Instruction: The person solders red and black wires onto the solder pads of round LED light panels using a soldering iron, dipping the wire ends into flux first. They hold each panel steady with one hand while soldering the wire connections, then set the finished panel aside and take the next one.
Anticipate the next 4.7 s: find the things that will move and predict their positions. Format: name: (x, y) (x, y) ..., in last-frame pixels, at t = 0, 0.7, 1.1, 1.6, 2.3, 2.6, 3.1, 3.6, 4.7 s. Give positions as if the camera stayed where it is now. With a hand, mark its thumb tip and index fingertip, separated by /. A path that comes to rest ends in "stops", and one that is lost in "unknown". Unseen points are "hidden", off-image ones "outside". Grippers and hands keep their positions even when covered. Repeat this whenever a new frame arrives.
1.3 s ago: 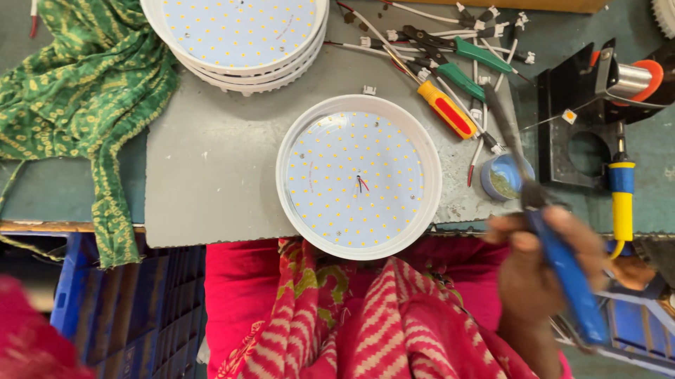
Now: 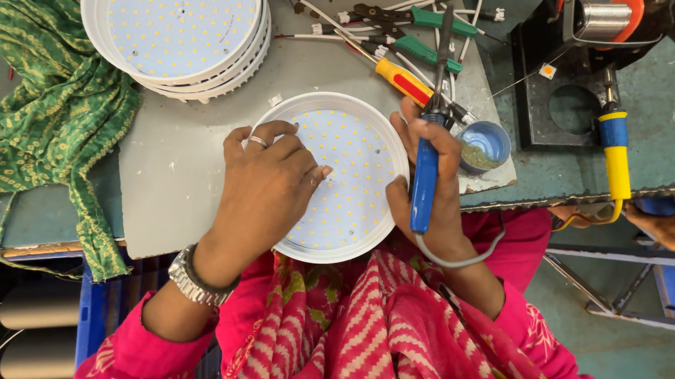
blue-handled soldering iron: (431, 128) (465, 127) (558, 134) (565, 121) (424, 120) (416, 127) (417, 137) (413, 133) (611, 124)
small blue flux cup: (482, 146) (482, 146) (482, 146) (473, 141) (367, 154) (360, 155) (362, 159) (360, 157) (519, 130)
round white LED panel with wire lead: (327, 177) (334, 174) (327, 178) (334, 178) (343, 175) stops
left hand: (323, 174)/(308, 172) (324, 168)/(319, 150) (333, 187)/(333, 182) (337, 185)/(332, 184) (340, 182)/(338, 178) (343, 181)/(335, 179) (346, 182)/(334, 182) (345, 180)/(336, 178) (334, 180)/(325, 184)
right hand: (399, 177)/(418, 136) (415, 164)/(451, 126) (465, 176)/(536, 131) (456, 175)/(541, 127) (372, 187)/(398, 129) (366, 187)/(384, 144) (370, 195)/(382, 150) (368, 192)/(378, 147) (495, 160)/(589, 125)

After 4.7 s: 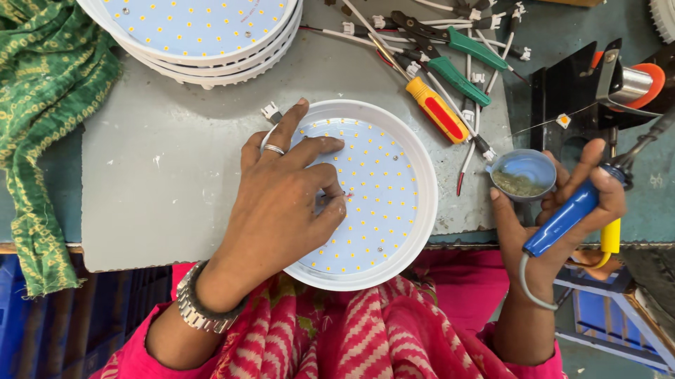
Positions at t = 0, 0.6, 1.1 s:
blue-handled soldering iron: (601, 183) (581, 226) (498, 242)
right hand: (488, 194)/(585, 182) (588, 269)/(598, 231) (503, 244)/(512, 232)

